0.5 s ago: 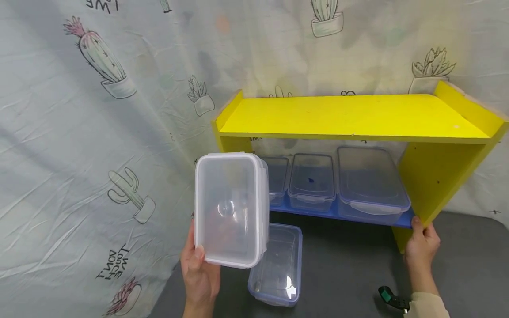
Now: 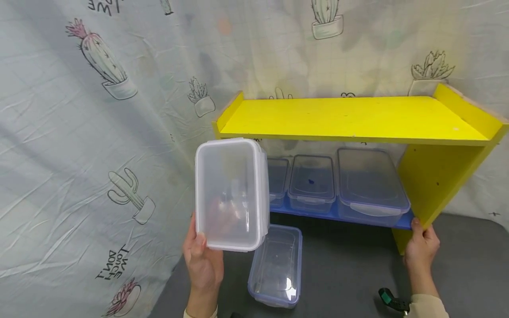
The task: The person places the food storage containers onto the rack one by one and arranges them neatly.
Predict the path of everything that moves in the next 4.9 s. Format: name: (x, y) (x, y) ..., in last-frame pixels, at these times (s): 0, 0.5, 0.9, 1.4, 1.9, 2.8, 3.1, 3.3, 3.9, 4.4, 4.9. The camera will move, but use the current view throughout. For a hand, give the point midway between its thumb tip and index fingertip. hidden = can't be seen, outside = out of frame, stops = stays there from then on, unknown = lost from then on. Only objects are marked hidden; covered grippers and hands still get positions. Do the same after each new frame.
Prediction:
clear food container with white-rimmed lid: (231, 194) (235, 186) (235, 174) (241, 161) (244, 152) (243, 138) (244, 129) (245, 123) (250, 113) stops
left hand: (200, 218) (204, 210) (205, 200) (210, 188) (207, 177) (199, 153) (203, 142) (206, 132) (213, 110) (217, 102) (213, 108)

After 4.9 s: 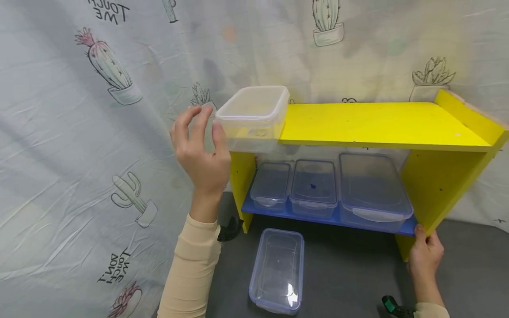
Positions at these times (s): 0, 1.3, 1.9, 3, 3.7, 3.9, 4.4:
clear food container with white-rimmed lid: (252, 117) (261, 108) (263, 105) stops
left hand: (213, 113) (252, 121) (254, 119) (261, 176) (264, 216) (264, 229) (258, 253)

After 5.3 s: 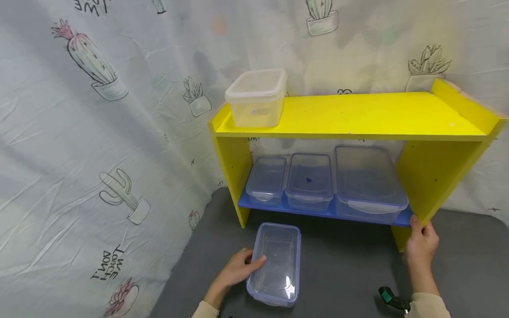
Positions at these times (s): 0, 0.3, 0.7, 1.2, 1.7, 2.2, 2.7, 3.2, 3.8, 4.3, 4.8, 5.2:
large clear food container with blue-rimmed lid: (275, 264) (275, 264) (275, 264) (280, 263) (284, 265) (289, 269) (291, 270) (295, 270) (300, 268) (307, 262) (316, 256) (317, 252)
left hand: (260, 260) (261, 257) (257, 254) (261, 252) (267, 253) (271, 258) (272, 260) (273, 261) (275, 262) (279, 260) (285, 254) (285, 250)

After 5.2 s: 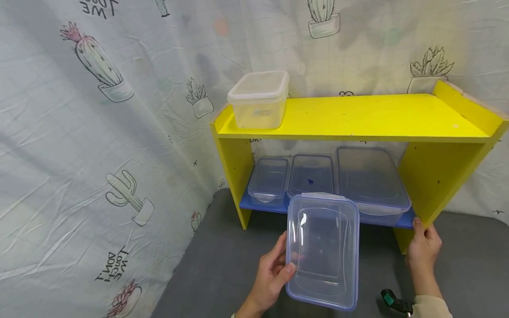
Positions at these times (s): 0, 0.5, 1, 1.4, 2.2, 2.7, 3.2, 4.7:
large clear food container with blue-rimmed lid: (323, 252) (329, 249) (327, 235) (329, 223) (334, 196) (338, 183) (338, 172) (361, 143)
left hand: (288, 251) (292, 250) (290, 242) (290, 231) (294, 208) (298, 194) (298, 183) (310, 138)

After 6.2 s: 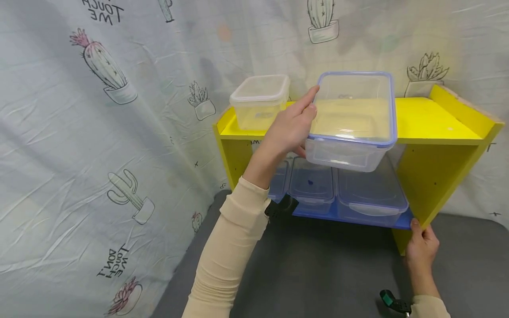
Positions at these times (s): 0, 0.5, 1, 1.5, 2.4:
large clear food container with blue-rimmed lid: (352, 120) (355, 117) (356, 116) (355, 115) (356, 104)
left hand: (317, 92) (321, 89) (318, 92) (352, 125) (353, 118)

